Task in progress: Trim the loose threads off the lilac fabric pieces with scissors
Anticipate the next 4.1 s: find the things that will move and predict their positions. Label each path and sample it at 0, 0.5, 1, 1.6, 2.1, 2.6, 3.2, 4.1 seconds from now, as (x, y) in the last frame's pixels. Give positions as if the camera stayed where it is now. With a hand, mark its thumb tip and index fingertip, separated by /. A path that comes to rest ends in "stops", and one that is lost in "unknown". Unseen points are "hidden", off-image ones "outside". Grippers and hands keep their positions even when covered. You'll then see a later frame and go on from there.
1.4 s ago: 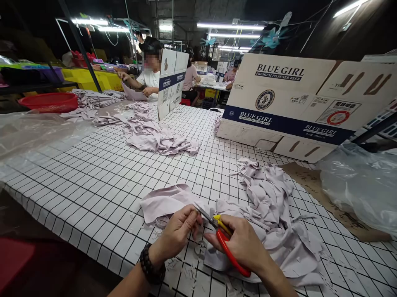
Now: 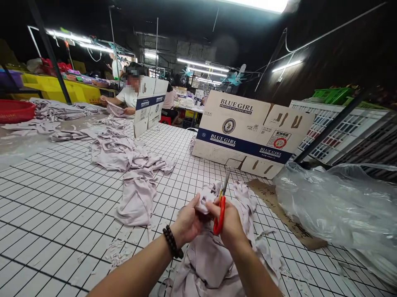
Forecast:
red and yellow scissors: (221, 208) (194, 224) (169, 223) (192, 218) (183, 210) (193, 248) (196, 254) (205, 283)
lilac fabric piece: (207, 200) (158, 227) (153, 235) (166, 228) (164, 229) (166, 230) (170, 227) (177, 233)
left hand: (199, 195)/(209, 203) (144, 225)/(152, 226) (132, 235)/(145, 240) (134, 270)/outside (167, 262)/(167, 279) (177, 261)/(185, 274) (177, 264)/(187, 278) (180, 261)/(178, 281)
right hand: (205, 198)/(210, 204) (186, 229)/(187, 221) (159, 227)/(166, 224) (176, 224)/(187, 223) (170, 215)/(178, 211) (177, 252)/(185, 249) (178, 259)/(186, 254) (189, 295)/(210, 285)

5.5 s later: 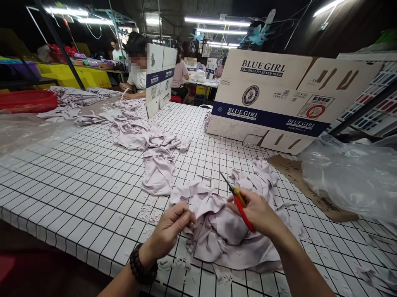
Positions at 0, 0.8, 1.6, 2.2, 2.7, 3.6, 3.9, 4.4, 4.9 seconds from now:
red and yellow scissors: (239, 201) (216, 230) (207, 210) (225, 229) (218, 231) (220, 236) (220, 236) (233, 226) (250, 214)
lilac fabric piece: (196, 202) (169, 201) (169, 207) (168, 202) (166, 203) (166, 205) (166, 205) (166, 203) (167, 194)
left hand: (190, 212)/(192, 225) (193, 206)/(207, 228) (194, 221)/(198, 229) (192, 212)/(196, 222) (195, 218)/(196, 230) (195, 219)/(194, 233) (195, 218)/(195, 234) (186, 201)/(190, 210) (219, 203)/(223, 199)
right hand: (224, 205)/(231, 208) (213, 229)/(214, 235) (193, 215)/(199, 213) (212, 233)/(226, 229) (208, 232)/(222, 230) (209, 239)/(225, 240) (207, 236)/(230, 240) (218, 223)/(236, 229) (242, 216)/(243, 209)

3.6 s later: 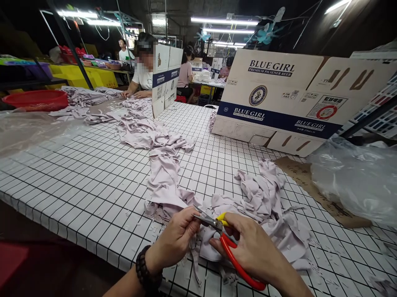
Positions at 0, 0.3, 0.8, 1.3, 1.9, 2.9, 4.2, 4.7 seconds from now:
red and yellow scissors: (226, 237) (226, 237) (239, 227) (256, 216) (248, 210) (280, 171) (290, 215) (235, 264)
lilac fabric piece: (173, 203) (173, 203) (173, 201) (173, 191) stops
lilac fabric piece: hidden hidden hidden (233, 225) (234, 221) (255, 208) (260, 231) (238, 231)
left hand: (201, 218)/(200, 232) (202, 217)/(201, 233) (192, 200)/(196, 209) (224, 204)/(229, 200) (222, 202)/(224, 197) (220, 177)/(222, 183) (245, 207)/(232, 203) (223, 225)/(225, 224)
right hand: (215, 239)/(232, 240) (213, 236)/(237, 241) (224, 223)/(242, 230) (248, 218)/(249, 210) (248, 212)/(247, 207) (258, 174)/(263, 172) (278, 209)/(287, 207) (226, 265)/(229, 263)

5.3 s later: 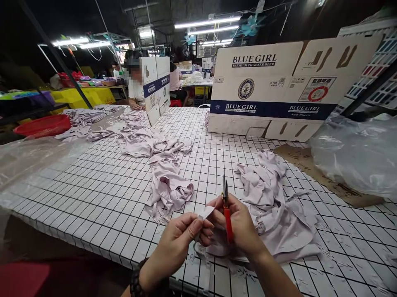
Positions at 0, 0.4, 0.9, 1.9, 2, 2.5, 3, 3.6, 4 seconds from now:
red and yellow scissors: (226, 210) (224, 222) (238, 245) (237, 246) (237, 246) (236, 247) (234, 245) (263, 225) (227, 235)
lilac fabric piece: (215, 227) (216, 225) (228, 215) (227, 214) (227, 214) (227, 214) (226, 213) (209, 210) (201, 207)
left hand: (203, 219)/(210, 228) (200, 218)/(211, 225) (209, 226)/(211, 241) (209, 226)/(211, 241) (209, 226)/(211, 241) (209, 225)/(212, 240) (208, 225)/(214, 239) (175, 186)/(177, 191) (202, 220)/(201, 227)
right hand: (208, 208)/(215, 209) (209, 223)/(215, 219) (224, 252)/(242, 247) (226, 248)/(248, 253) (226, 248)/(247, 253) (225, 248)/(246, 254) (223, 243)/(247, 253) (248, 232)/(249, 224) (224, 238)/(231, 237)

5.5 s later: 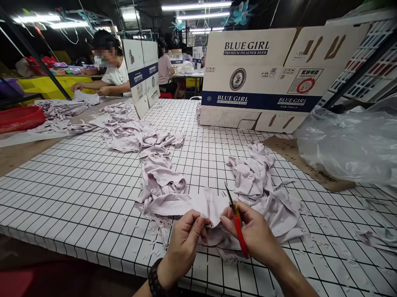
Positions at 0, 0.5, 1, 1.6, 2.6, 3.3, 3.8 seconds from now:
red and yellow scissors: (236, 219) (233, 237) (232, 238) (231, 240) (283, 207) (259, 189) (238, 215)
lilac fabric piece: (187, 205) (188, 205) (187, 205) (186, 206) (172, 188) (160, 188) (160, 188)
lilac fabric piece: hidden hidden hidden hidden (225, 219) (223, 214) (220, 211)
left hand: (203, 218)/(210, 225) (206, 220)/(212, 229) (206, 222)/(211, 231) (205, 221)/(209, 233) (156, 152)/(160, 154) (215, 192)/(212, 200) (213, 226)/(215, 215)
right hand: (219, 223)/(229, 222) (224, 238)/(238, 240) (221, 238)/(236, 241) (223, 240)/(235, 245) (265, 205)/(273, 208) (249, 193)/(249, 189) (227, 214)/(233, 212)

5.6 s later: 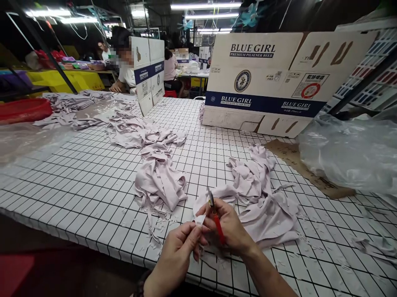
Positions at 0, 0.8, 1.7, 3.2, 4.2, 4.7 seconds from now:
red and yellow scissors: (230, 229) (234, 237) (231, 240) (243, 204) (241, 224) (225, 215)
lilac fabric piece: (210, 208) (213, 208) (213, 209) (202, 205) (197, 206) (194, 205)
left hand: (201, 227)/(208, 233) (202, 224)/(207, 234) (204, 226)/(206, 242) (175, 187)/(178, 189) (213, 221)/(216, 225) (206, 222)/(215, 229)

